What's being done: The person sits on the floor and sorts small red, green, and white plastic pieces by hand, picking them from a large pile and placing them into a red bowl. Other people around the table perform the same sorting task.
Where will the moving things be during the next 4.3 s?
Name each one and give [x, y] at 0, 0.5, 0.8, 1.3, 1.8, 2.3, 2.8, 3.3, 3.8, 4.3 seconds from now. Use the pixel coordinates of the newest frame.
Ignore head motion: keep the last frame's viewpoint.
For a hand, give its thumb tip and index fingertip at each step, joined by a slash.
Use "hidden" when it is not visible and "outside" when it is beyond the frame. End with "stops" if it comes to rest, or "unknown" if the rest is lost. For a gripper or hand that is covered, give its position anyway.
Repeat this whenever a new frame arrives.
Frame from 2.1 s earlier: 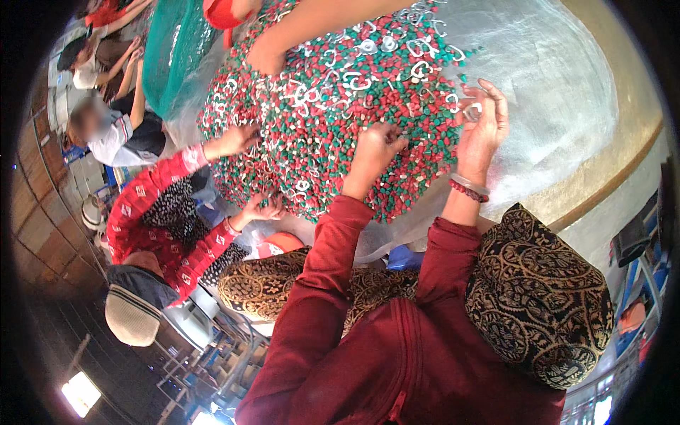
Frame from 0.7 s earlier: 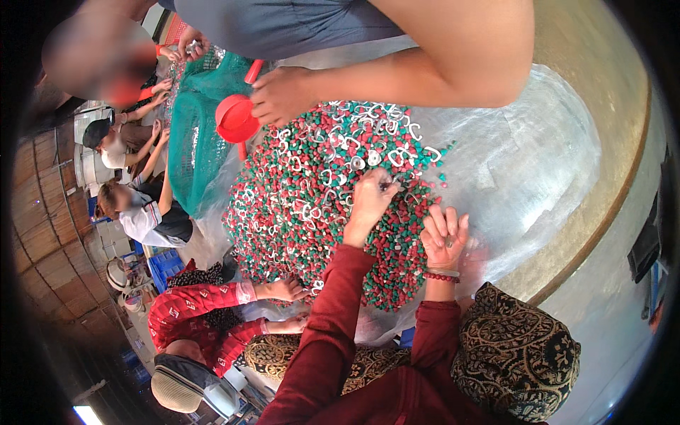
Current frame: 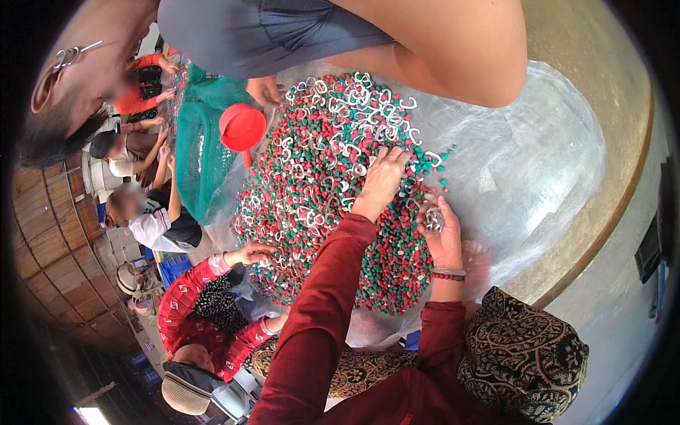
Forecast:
handful of silver metal rings: [433, 220] [431, 222] [425, 220] [433, 215] [383, 219] [342, 257] [344, 238] [189, 191] hidden hidden
left hand: [399, 172]/[406, 155] [376, 198]/[374, 193] [420, 208]/[421, 184] [389, 182]/[390, 173] [336, 245]/[354, 225] [331, 239]/[337, 233] [327, 222]/[325, 219] [173, 194]/[177, 180] [410, 210]/[417, 196] [375, 249]/[379, 244]
right hand: [441, 200]/[429, 198] [445, 204]/[425, 198] [454, 201]/[435, 188] [440, 200]/[433, 192] [388, 194]/[370, 200] [317, 253]/[315, 237] [343, 233]/[339, 218] [434, 205]/[443, 177] [509, 232]/[517, 205] [435, 161]/[438, 146]

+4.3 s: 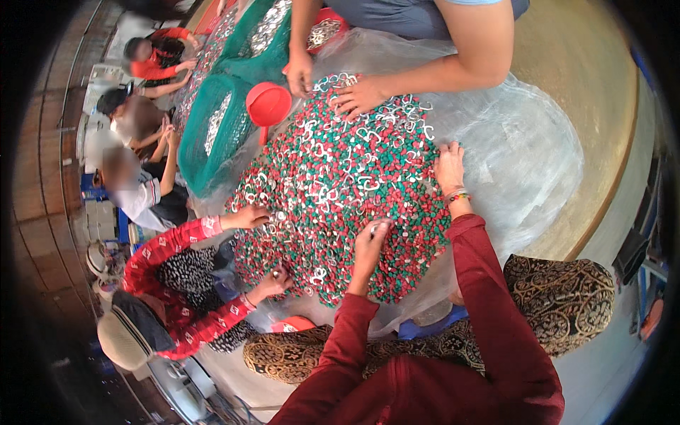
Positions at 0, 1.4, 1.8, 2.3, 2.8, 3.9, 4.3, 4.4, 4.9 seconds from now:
handful of silver metal rings: hidden [429, 220] [425, 225] [431, 220] [428, 220] [394, 222] [409, 224] [410, 222] [410, 217]
left hand: [384, 226]/[387, 223] [387, 195]/[379, 187] [332, 170]/[338, 174] [376, 201]/[365, 202] [377, 216]/[374, 219] [385, 224]/[382, 212] [356, 209]/[352, 200] [362, 216]/[358, 207] [376, 182]/[371, 176]
right hand: [439, 158]/[442, 145] [437, 202]/[431, 197] [432, 204]/[426, 197] [442, 201]/[431, 194] [438, 199]/[424, 191] [403, 207]/[388, 201] [412, 205]/[403, 207] [413, 205]/[402, 198] [423, 197]/[404, 192]

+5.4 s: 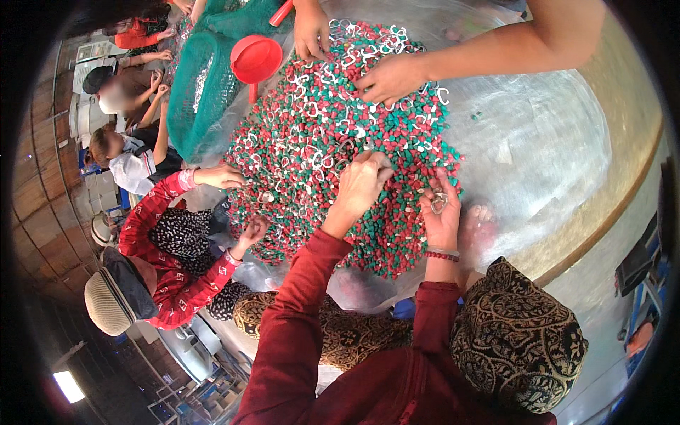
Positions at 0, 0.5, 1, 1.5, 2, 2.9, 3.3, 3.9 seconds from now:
handful of silver metal rings: [438, 201] [457, 196] [450, 190] [476, 206] [470, 204] [472, 206] [433, 198] [427, 196]
left hand: [393, 178]/[390, 171] [435, 163]/[443, 156] [414, 153]/[411, 133] [439, 168]/[433, 155] [427, 163]/[427, 149] [409, 177]/[406, 170] [394, 200]/[393, 187] [388, 194]/[387, 181]
right hand: [450, 179]/[439, 172] [474, 176]/[463, 176] [462, 169]/[453, 168] [493, 191]/[486, 189] [493, 188]/[484, 189] [491, 188]/[481, 192] [449, 177]/[432, 174] [433, 173]/[424, 179]

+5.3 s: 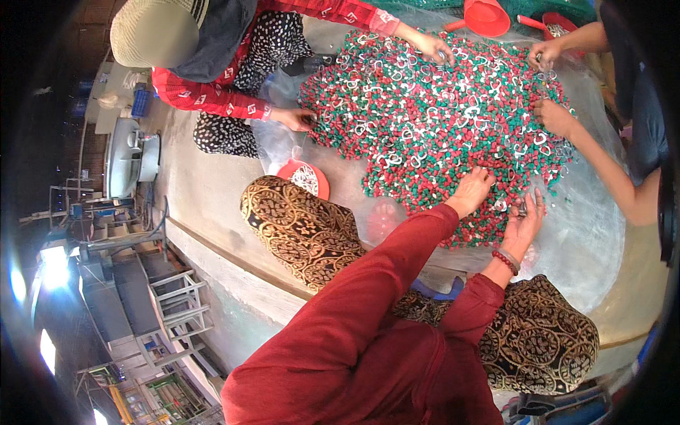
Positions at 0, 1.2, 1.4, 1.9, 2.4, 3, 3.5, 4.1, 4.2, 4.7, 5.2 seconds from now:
handful of silver metal rings: [522, 209] [501, 190] [490, 181] [480, 181] [485, 182] [470, 182] [493, 184] [517, 198] [519, 199] [525, 207] [521, 199]
left hand: [485, 187]/[491, 177] [409, 171]/[403, 164] [405, 149]/[398, 147] [453, 138]/[448, 132] [386, 155]/[383, 145] [442, 132]/[448, 117] [389, 195]/[378, 161] [451, 125]/[448, 116] [438, 125]/[434, 109] [477, 211]/[484, 208] [391, 143]/[402, 135]
right hand: [530, 193]/[536, 188] [515, 173]/[506, 166] [509, 167]/[495, 151] [502, 166]/[481, 153] [498, 168]/[491, 167] [492, 166]/[469, 152] [506, 171]/[497, 162] [532, 189]/[524, 176] [532, 190]/[528, 178] [536, 199]/[536, 189] [532, 191]/[531, 181]

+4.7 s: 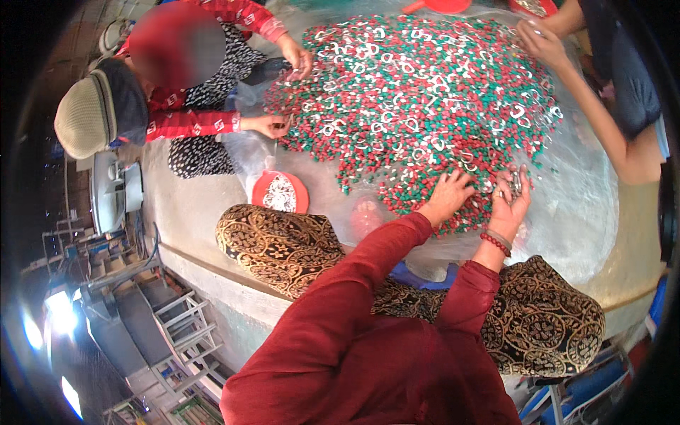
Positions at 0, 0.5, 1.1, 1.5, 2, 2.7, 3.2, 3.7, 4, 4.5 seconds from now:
handful of silver metal rings: [513, 185] [508, 178] [514, 179] [498, 175] [452, 163] [471, 163] [481, 167] [434, 160] [441, 168] [469, 169]
left hand: [462, 195]/[470, 191] [360, 139]/[370, 129] [423, 168]/[423, 163] [417, 138]/[414, 129] [450, 142]/[448, 125] [386, 133]/[381, 128] [377, 142]/[369, 142] [405, 132]/[396, 120] [408, 132]/[409, 116] [352, 146]/[347, 139]
right hand: [524, 176]/[522, 164] [518, 167]/[516, 157] [526, 171]/[524, 160] [517, 161]/[505, 153] [481, 141]/[450, 132] [487, 143]/[477, 149] [497, 148]/[487, 152] [455, 144]/[440, 136] [458, 145]/[445, 145] [486, 155]/[481, 144]

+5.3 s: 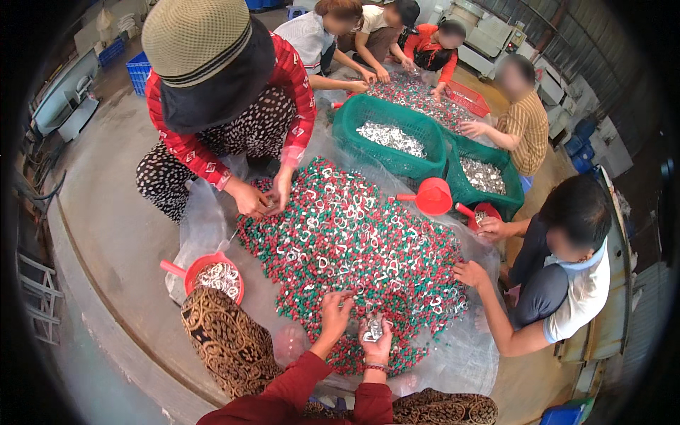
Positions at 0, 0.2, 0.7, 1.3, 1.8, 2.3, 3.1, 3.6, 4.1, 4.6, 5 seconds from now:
handful of silver metal rings: [372, 328] [379, 295] hidden hidden hidden hidden hidden hidden hidden hidden hidden
few silver metal rings: hidden hidden hidden hidden hidden hidden [371, 333] [349, 305] [362, 293] [371, 288] [369, 287]
left hand: [350, 302]/[350, 294] [327, 287]/[328, 282] [330, 289]/[330, 284] [352, 337]/[364, 327] [348, 320]/[350, 312] [387, 298]/[396, 293] [357, 336]/[368, 332] [351, 297]/[352, 297] [369, 296]/[365, 295] [383, 278]/[383, 279] [378, 293]/[372, 290]
right hand: [385, 319]/[380, 315] [389, 283]/[384, 280] [423, 215]/[418, 208] [376, 341]/[403, 326] [369, 324]/[378, 311] [402, 308]/[412, 294] [393, 318]/[395, 315] [376, 320]/[384, 313] [389, 325]/[399, 313] [391, 315]/[393, 312] [394, 311]/[396, 305]

